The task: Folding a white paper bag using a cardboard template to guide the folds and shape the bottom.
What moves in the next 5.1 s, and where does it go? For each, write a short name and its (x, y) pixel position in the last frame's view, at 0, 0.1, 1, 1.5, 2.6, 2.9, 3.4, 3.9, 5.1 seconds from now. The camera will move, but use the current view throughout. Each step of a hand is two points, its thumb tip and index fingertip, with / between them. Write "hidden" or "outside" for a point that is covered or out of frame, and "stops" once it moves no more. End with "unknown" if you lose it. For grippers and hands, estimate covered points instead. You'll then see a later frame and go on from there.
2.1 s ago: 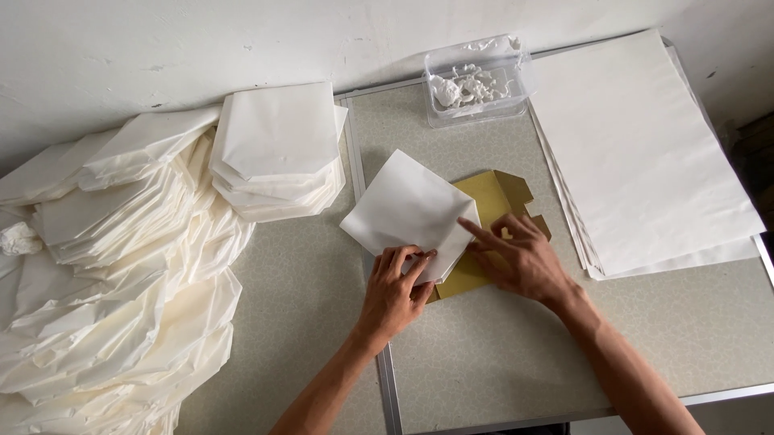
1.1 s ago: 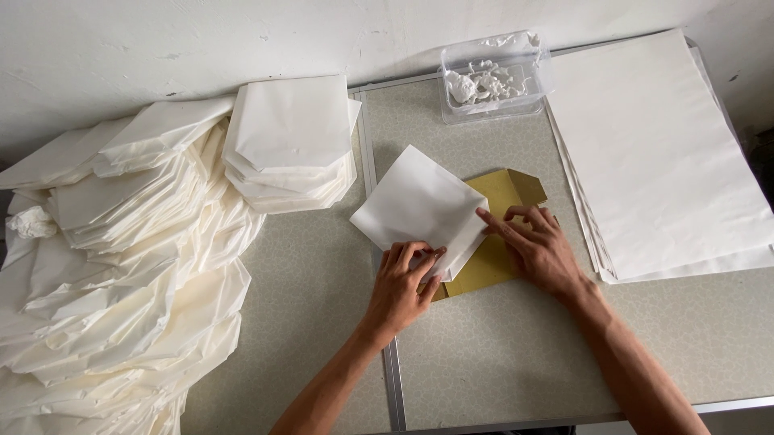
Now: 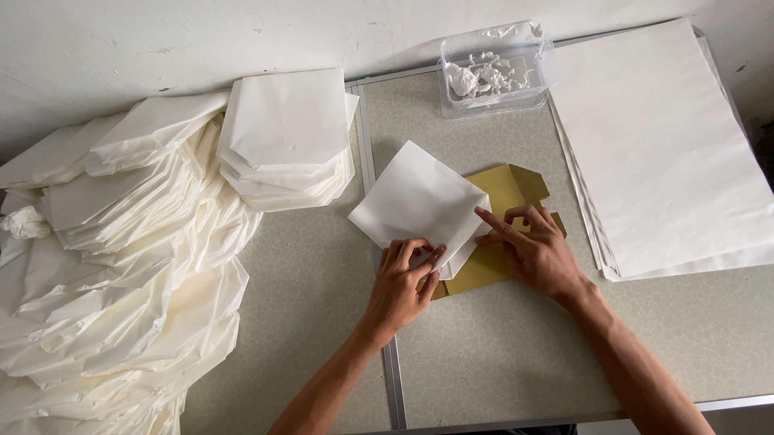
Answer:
right hand: (506, 237)/(481, 212) (495, 249)/(476, 224) (487, 264)/(459, 238) (492, 256)/(464, 236) (486, 260)/(450, 243) (487, 267)/(445, 257) (487, 273)/(445, 266) (498, 247)/(458, 236) (488, 269)/(446, 260)

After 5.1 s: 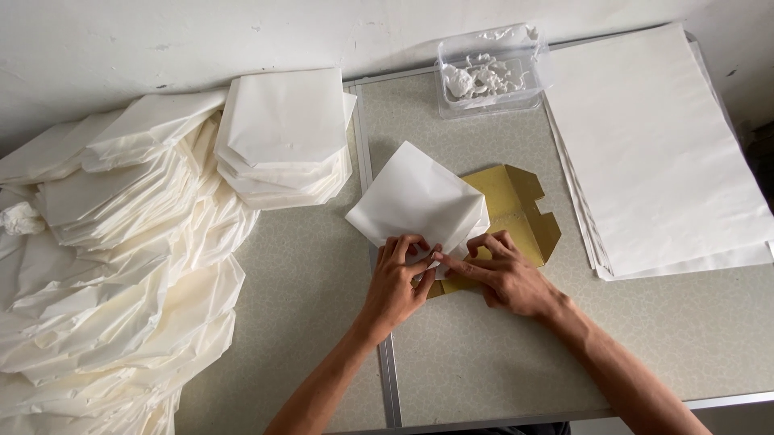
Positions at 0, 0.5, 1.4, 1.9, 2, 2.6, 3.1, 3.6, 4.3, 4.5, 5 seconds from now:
right hand: (484, 268)/(443, 259) (499, 249)/(467, 232) (504, 245)/(480, 217) (507, 243)/(479, 214) (508, 237)/(480, 205) (508, 230)/(471, 214) (524, 228)/(484, 207) (524, 227)/(485, 203) (525, 224)/(484, 208) (507, 235)/(468, 217) (522, 223)/(483, 204)

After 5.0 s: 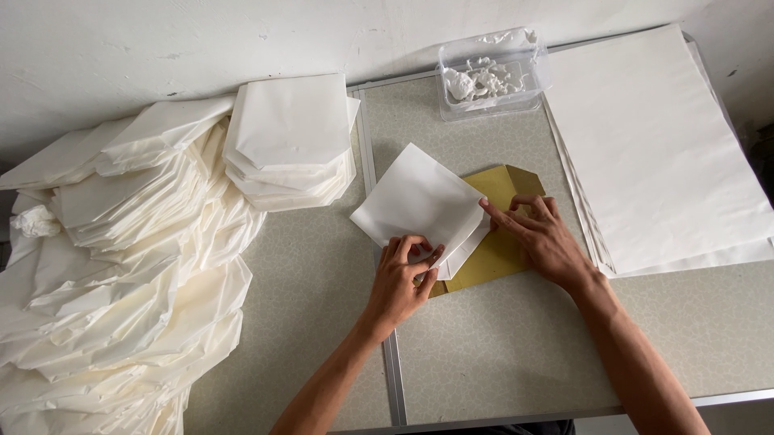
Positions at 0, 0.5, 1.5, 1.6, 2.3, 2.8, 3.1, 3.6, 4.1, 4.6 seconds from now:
right hand: (523, 223)/(484, 204) (526, 225)/(495, 184) (489, 259)/(456, 235) (485, 266)/(450, 247) (480, 266)/(446, 247) (499, 239)/(472, 212) (476, 270)/(448, 252) (498, 241)/(474, 215) (501, 239)/(466, 216) (509, 234)/(475, 207)

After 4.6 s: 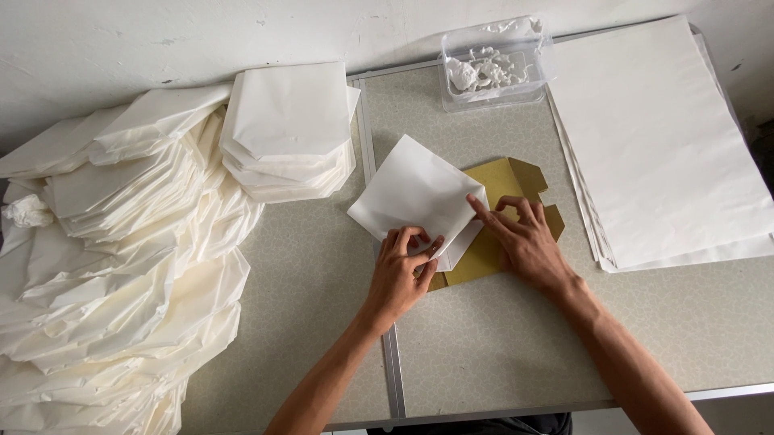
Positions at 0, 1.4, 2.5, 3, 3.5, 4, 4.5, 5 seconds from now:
left hand: (435, 258)/(445, 241) (426, 265)/(441, 246) (429, 266)/(447, 240) (430, 266)/(446, 241) (429, 266)/(447, 240) (429, 266)/(447, 241) (430, 265)/(446, 241) (444, 277)/(430, 252)
right hand: (511, 228)/(477, 199) (494, 245)/(456, 217) (485, 250)/(454, 227) (493, 244)/(458, 221) (495, 244)/(458, 223) (494, 246)/(459, 222) (493, 245)/(459, 221) (499, 226)/(473, 202)

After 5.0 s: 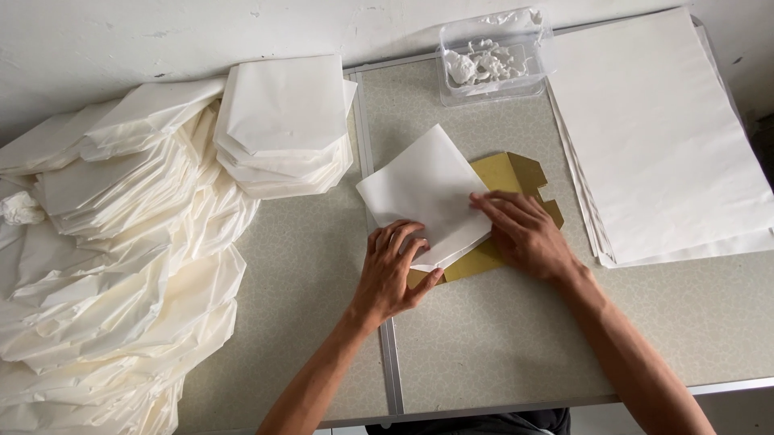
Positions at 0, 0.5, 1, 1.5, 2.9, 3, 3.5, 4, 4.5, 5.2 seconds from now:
white paper bag: (426, 199) (426, 197) (433, 191) (424, 189) (414, 197) (414, 195) (415, 197) (418, 189) (458, 169) (502, 220)
yellow-brown cardboard template: (472, 219) (472, 219) (472, 219) (472, 219) (472, 219) (472, 219) (472, 219) (472, 219) (472, 219) (476, 236)
left hand: (442, 274)/(427, 249) (438, 267)/(458, 246) (464, 250)/(469, 226) (456, 246)/(468, 218) (459, 246)/(468, 212) (460, 247)/(468, 211) (459, 246)/(468, 212) (461, 248)/(467, 220) (448, 247)/(450, 236) (456, 253)/(448, 215)
right hand: (497, 222)/(471, 199) (495, 229)/(475, 204) (485, 232)/(474, 212) (489, 223)/(479, 201) (488, 227)/(475, 208) (473, 243)/(458, 230) (487, 222)/(472, 202) (489, 218)/(474, 200) (484, 222)/(468, 203) (467, 240)/(457, 215)

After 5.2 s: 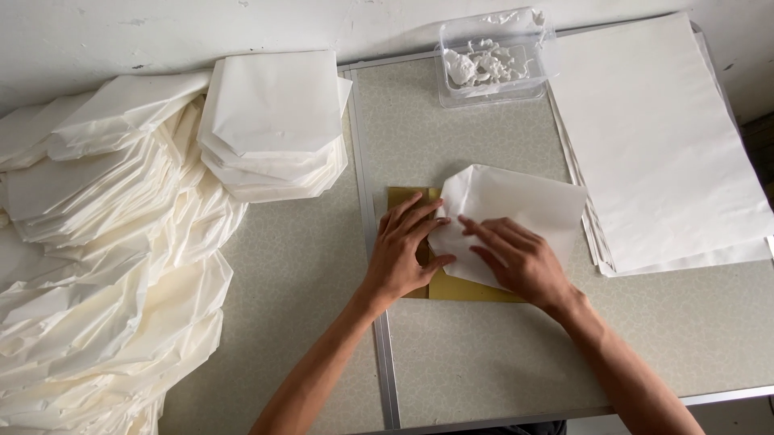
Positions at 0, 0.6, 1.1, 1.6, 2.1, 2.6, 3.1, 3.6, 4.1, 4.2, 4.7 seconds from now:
white paper bag: (505, 227) (504, 233) (503, 240) (500, 239) (502, 242) (503, 243) (504, 246) (504, 246) (506, 247) (506, 248) (500, 259)
left hand: (457, 260)/(448, 220) (461, 288)/(444, 206) (463, 293)/(435, 197) (463, 295)/(432, 195) (464, 293)/(432, 196) (466, 296)/(428, 196) (465, 297)/(428, 198) (463, 296)/(429, 196) (466, 297)/(432, 197) (466, 297)/(432, 198) (457, 279)/(431, 199)
right hand: (469, 247)/(460, 222) (457, 278)/(439, 237) (462, 213)/(455, 166) (450, 254)/(432, 215) (450, 237)/(431, 198) (458, 236)/(439, 195) (459, 209)/(448, 162) (467, 240)/(446, 200) (475, 204)/(459, 157) (468, 226)/(451, 181) (460, 265)/(453, 203)

